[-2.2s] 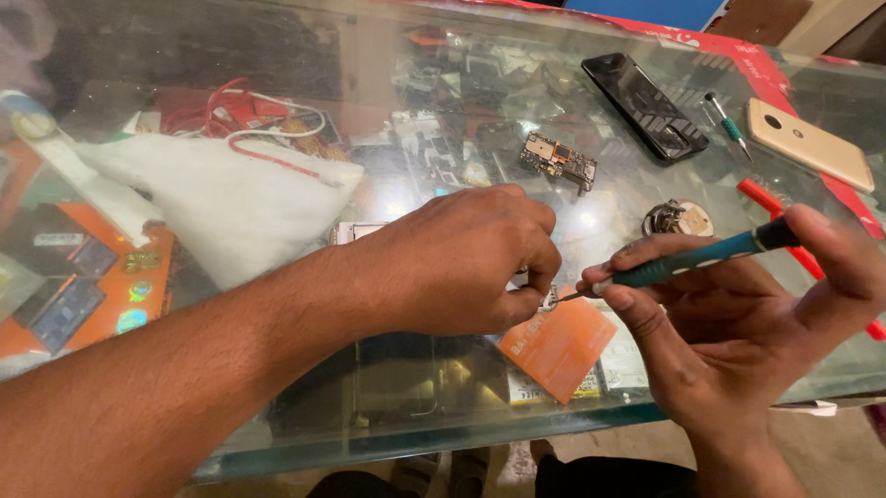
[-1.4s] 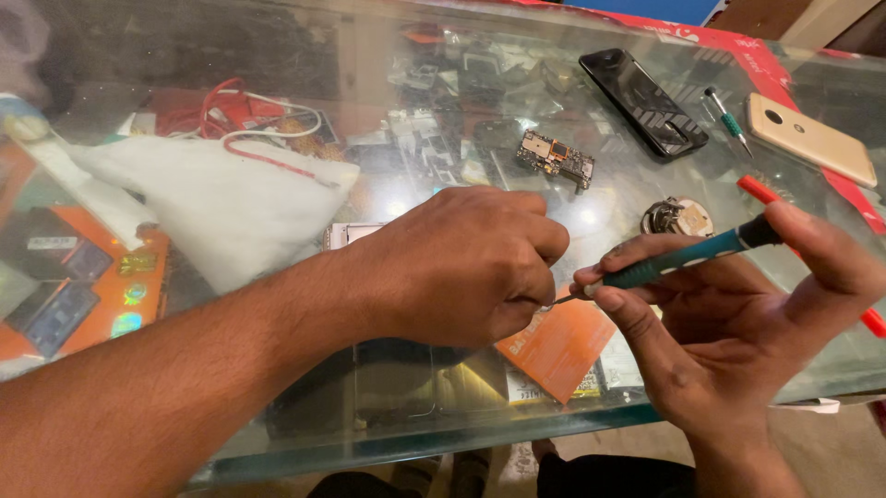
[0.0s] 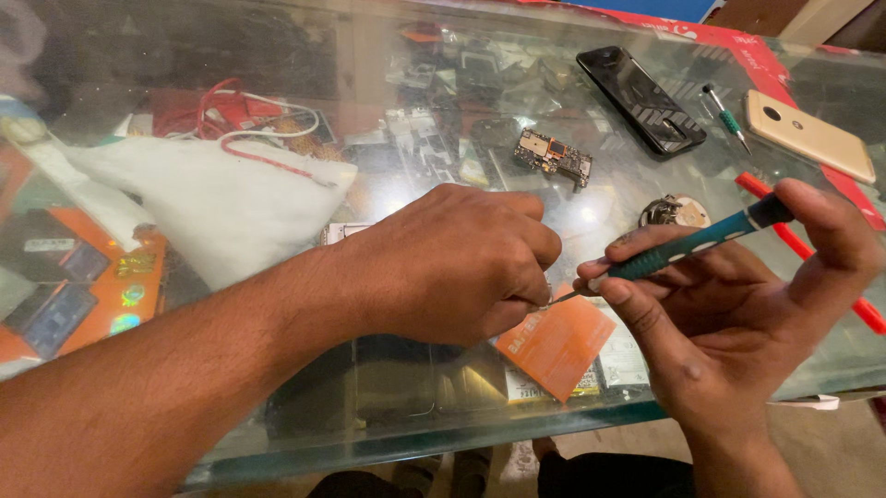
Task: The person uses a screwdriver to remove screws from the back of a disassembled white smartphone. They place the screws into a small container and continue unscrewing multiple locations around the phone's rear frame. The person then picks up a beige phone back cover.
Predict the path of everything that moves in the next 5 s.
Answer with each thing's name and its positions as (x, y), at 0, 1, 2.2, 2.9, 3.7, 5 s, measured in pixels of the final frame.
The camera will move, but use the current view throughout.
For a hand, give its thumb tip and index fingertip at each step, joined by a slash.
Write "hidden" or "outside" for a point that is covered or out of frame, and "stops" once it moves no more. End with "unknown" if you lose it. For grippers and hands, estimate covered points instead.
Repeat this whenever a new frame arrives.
teal precision screwdriver with black cap: (674, 250) (664, 259) (649, 258) (660, 262) (661, 263) (709, 261)
right hand: (613, 279)/(768, 214) (594, 286)/(754, 219) (605, 298)/(724, 221) (589, 295)/(744, 207) (619, 296)/(737, 228) (683, 275)/(832, 244)

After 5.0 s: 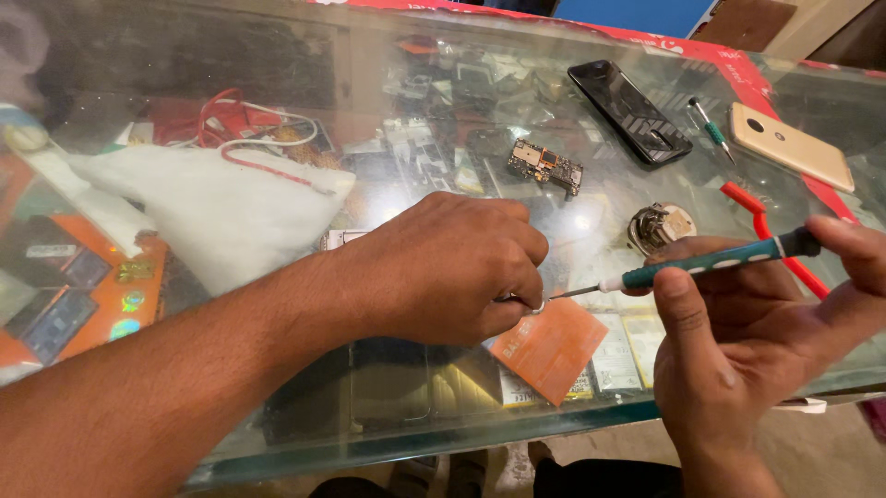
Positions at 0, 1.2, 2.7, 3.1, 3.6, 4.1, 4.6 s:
teal precision screwdriver with black cap: (692, 266) (664, 270) (704, 263) (701, 261) (692, 262) (687, 273) (687, 270)
left hand: (515, 307)/(523, 312) (512, 309)/(523, 315) (512, 311)/(492, 317) (511, 316)/(499, 317) (518, 283)/(521, 286) (533, 267)/(529, 261) (530, 266)/(526, 262)
right hand: (668, 279)/(803, 248) (638, 277)/(765, 248) (687, 272)/(818, 243) (679, 269)/(810, 241) (672, 269)/(802, 233) (664, 270)/(674, 260) (679, 274)/(723, 259)

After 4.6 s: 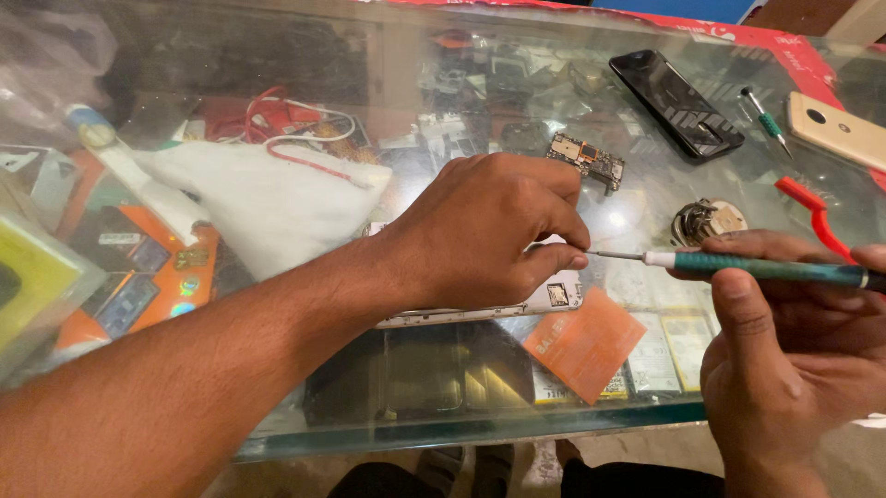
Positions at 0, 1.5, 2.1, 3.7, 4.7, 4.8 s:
teal precision screwdriver with black cap: (741, 267) outside outside outside outside outside
right hand: (732, 271)/(781, 256) outside outside outside outside outside

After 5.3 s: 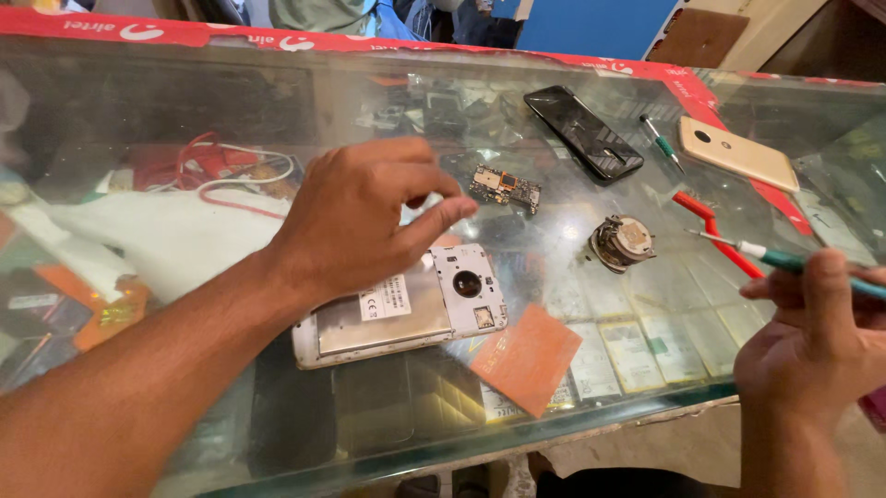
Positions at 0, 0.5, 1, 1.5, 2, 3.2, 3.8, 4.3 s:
teal precision screwdriver with black cap: (792, 263) (789, 287) (786, 313) (782, 342) (701, 322) stops
white smartphone with exposed back: (400, 307) (400, 307) (400, 307) (412, 322) (404, 329) (402, 332) (437, 344) (434, 384)
beige Motorola phone back cover: (738, 154) (738, 154) (738, 154) (738, 154) (745, 150) (476, 312) (445, 341) (438, 384)
left hand: (466, 210)/(447, 207) (405, 159)/(343, 181) (394, 270)/(355, 252) (432, 382)/(388, 294) (429, 364)/(382, 280) (418, 392)/(365, 259) (412, 384)/(381, 276) (372, 350)/(393, 321)
right hand: (820, 265)/(847, 275) (684, 446)/(692, 439) (598, 460)/(589, 440) (742, 359)/(755, 307) (725, 161)/(754, 110) (534, 337)/(504, 274) (486, 370)/(468, 295) (484, 401)/(456, 348)

